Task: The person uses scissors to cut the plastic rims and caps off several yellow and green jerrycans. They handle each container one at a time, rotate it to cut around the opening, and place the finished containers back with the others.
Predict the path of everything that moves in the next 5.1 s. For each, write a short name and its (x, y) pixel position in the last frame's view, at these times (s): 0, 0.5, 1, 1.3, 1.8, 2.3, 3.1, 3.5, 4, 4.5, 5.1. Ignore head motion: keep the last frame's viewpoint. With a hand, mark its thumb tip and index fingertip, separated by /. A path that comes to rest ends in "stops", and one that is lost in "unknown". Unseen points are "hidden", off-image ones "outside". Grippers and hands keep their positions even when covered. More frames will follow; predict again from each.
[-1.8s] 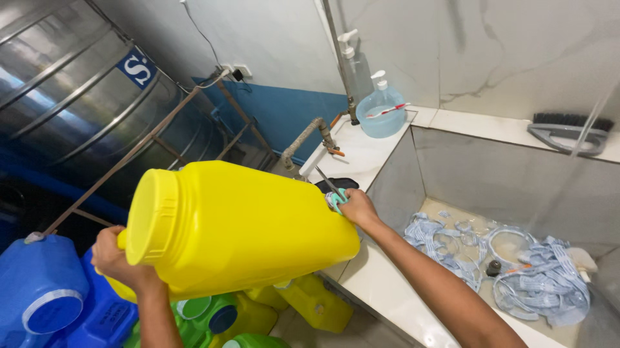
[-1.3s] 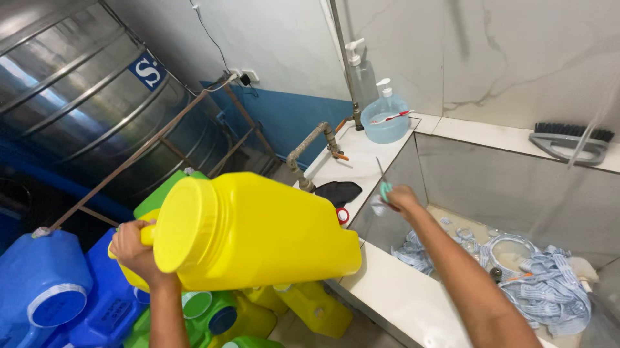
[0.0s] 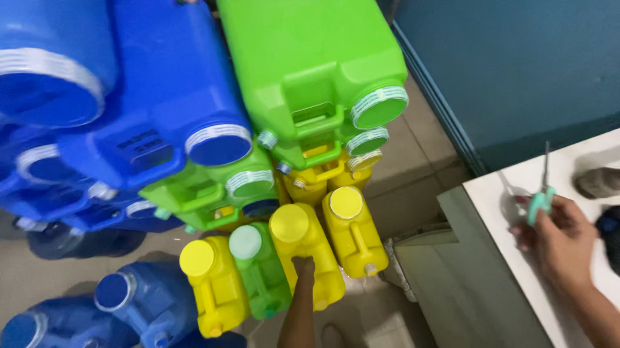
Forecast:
mint-handled scissors: (542, 193) outside (522, 188) (506, 189) outside outside outside outside outside outside outside
yellow jerrycan: (306, 253) (316, 264) stops
yellow jerrycan: (355, 232) (355, 232) (349, 256) (322, 254) (502, 184) (482, 175) (491, 174) (475, 186) (463, 199) (455, 195) (455, 206)
large white plastic cap seal: (346, 203) (346, 203) (330, 215) (320, 218) outside outside outside outside outside outside (600, 258)
small white plastic spout seal: (370, 270) (370, 270) (368, 310) (385, 337) outside outside outside outside outside outside outside
left hand: (312, 253)/(292, 254) (352, 250)/(335, 238) (356, 254)/(352, 247) (324, 310)/(322, 298) outside/(610, 347) (565, 334)/(564, 325) outside/(592, 335) outside outside outside outside
right hand: (540, 209)/(537, 203) (599, 250)/(597, 244) (521, 201)/(517, 191) (512, 210)/(501, 198) outside outside outside outside outside outside outside

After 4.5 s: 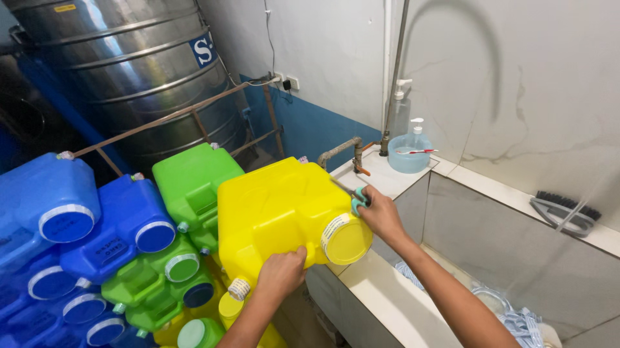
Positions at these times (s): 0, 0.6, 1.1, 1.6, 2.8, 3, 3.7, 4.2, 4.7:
mint-handled scissors: (355, 196) (409, 227) (542, 226) (401, 218) (384, 188) (375, 201) (506, 204) (469, 228) (424, 252)
yellow jerrycan: (286, 220) (289, 226) (245, 218) (277, 144) (303, 159) (299, 160) (262, 179) (310, 205) (292, 228)
large white plastic cap seal: (341, 232) (375, 237) (480, 238) hidden hidden hidden hidden hidden hidden
small white plastic spout seal: (239, 289) (259, 306) (280, 254) (344, 178) (366, 206) (366, 201) (486, 215) hidden hidden
small white plastic tap seal: (303, 159) (294, 158) hidden hidden hidden hidden hidden hidden (381, 235)
left hand: (305, 268)/(298, 261) (315, 266)/(305, 257) (253, 196)/(250, 193) (297, 128)/(283, 123) (328, 153)/(317, 145) (324, 153)/(311, 146) (273, 166)/(267, 164) (261, 170)/(256, 157) (210, 189)/(205, 189)
right hand: (358, 207)/(362, 200) (402, 235)/(403, 233) (528, 230)/(537, 236) (406, 219)/(398, 237) (372, 194)/(377, 192) (368, 206)/(374, 202) (501, 215)/(511, 211) (469, 236)/(477, 227) (434, 265)/(434, 250)

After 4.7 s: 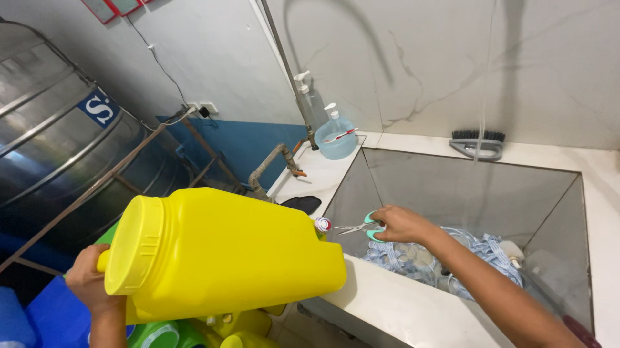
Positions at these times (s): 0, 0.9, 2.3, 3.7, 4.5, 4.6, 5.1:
mint-handled scissors: (364, 226) (344, 232) (351, 222) (386, 196) (263, 237) (264, 236) (274, 229)
yellow jerrycan: (228, 253) (223, 252) (233, 251) (209, 273) (251, 342) (263, 338) (273, 324)
left hand: (118, 249)/(112, 251) (121, 251)/(113, 255) (134, 251)/(121, 261) (96, 296)/(86, 301) (243, 346)/outside (259, 339)/(250, 344) (269, 317)/(266, 321)
right hand: (375, 235)/(372, 220) (353, 240)/(358, 232) (351, 230)/(356, 226) (386, 201)/(391, 199) (266, 244)/(267, 242) (262, 241)/(264, 238) (269, 234)/(273, 230)

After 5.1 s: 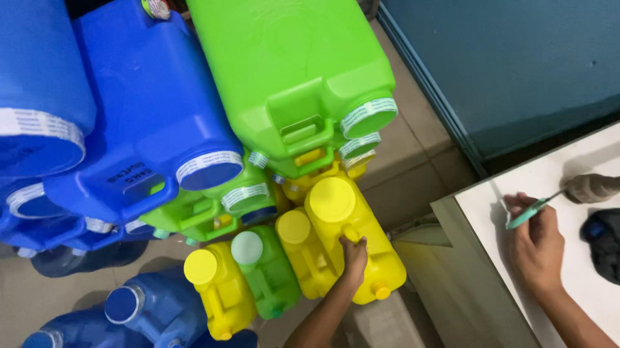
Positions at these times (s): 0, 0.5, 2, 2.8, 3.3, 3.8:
mint-handled scissors: (535, 208) (572, 232) outside outside outside outside
yellow jerrycan: (356, 240) (346, 231) outside stops
green jerrycan: (295, 72) (295, 72) outside (575, 272) (577, 298) (563, 289)
large white plastic cap seal: (368, 116) (368, 116) outside outside outside outside
small white plastic spout seal: (258, 159) (258, 159) outside outside outside outside
left hand: (365, 242)/(355, 237) (357, 234)/(348, 224) outside outside outside outside
right hand: (518, 211)/(521, 202) (550, 226)/(547, 216) outside outside outside outside

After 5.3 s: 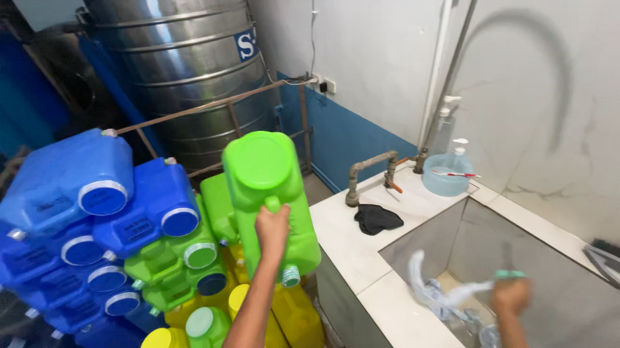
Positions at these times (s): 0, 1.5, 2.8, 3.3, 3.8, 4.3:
mint-handled scissors: (509, 271) (397, 205) (405, 200) (389, 199) (397, 193) (411, 187)
green jerrycan: (271, 208) (308, 161) (308, 160) (307, 162) (309, 164) (324, 170)
large white plastic cap seal: (444, 288) (493, 309) stops
small white plastic spout seal: (290, 276) (362, 210) (366, 203) (364, 204) (395, 170) hidden
left hand: (287, 209)/(284, 213) (322, 142)/(322, 144) (323, 143)/(322, 143) (323, 143)/(322, 145) (337, 136)/(340, 138) (367, 148)/(364, 150)
right hand: (501, 272)/(514, 277) (403, 202)/(387, 217) (387, 207)/(391, 203) (376, 206)/(378, 201) (383, 197)/(389, 194) (417, 199)/(424, 185)

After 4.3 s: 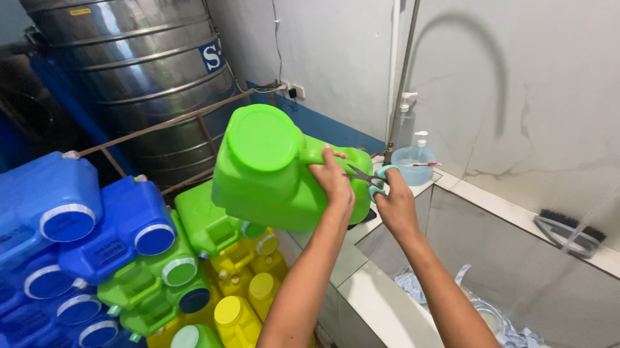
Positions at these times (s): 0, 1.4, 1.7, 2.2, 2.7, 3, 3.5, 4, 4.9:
mint-handled scissors: (372, 180) (440, 255) (400, 272) (391, 266) (409, 249) (442, 231) (449, 229) (435, 227) (433, 233)
green jerrycan: (289, 172) (309, 223) (294, 226) (273, 241) (271, 217) (275, 213) (283, 212) (294, 211) (304, 210)
small white plastic tap seal: hidden hidden hidden (363, 252) (372, 247) (386, 229) (395, 234) (402, 237) (405, 226)
left hand: (327, 147)/(325, 148) (272, 181)/(265, 178) (254, 176)/(241, 183) (220, 195)/(205, 205) (206, 177)/(199, 180) (218, 175)/(214, 177) (228, 171)/(226, 170) (230, 166)/(230, 163) (233, 161)/(231, 159)
right hand: (379, 191)/(383, 177) (447, 268)/(452, 260) (411, 285)/(414, 272) (402, 278)/(403, 265) (419, 264)/(419, 250) (457, 244)/(459, 230) (468, 240)/(465, 227) (452, 229)/(451, 222) (445, 244)/(445, 233)

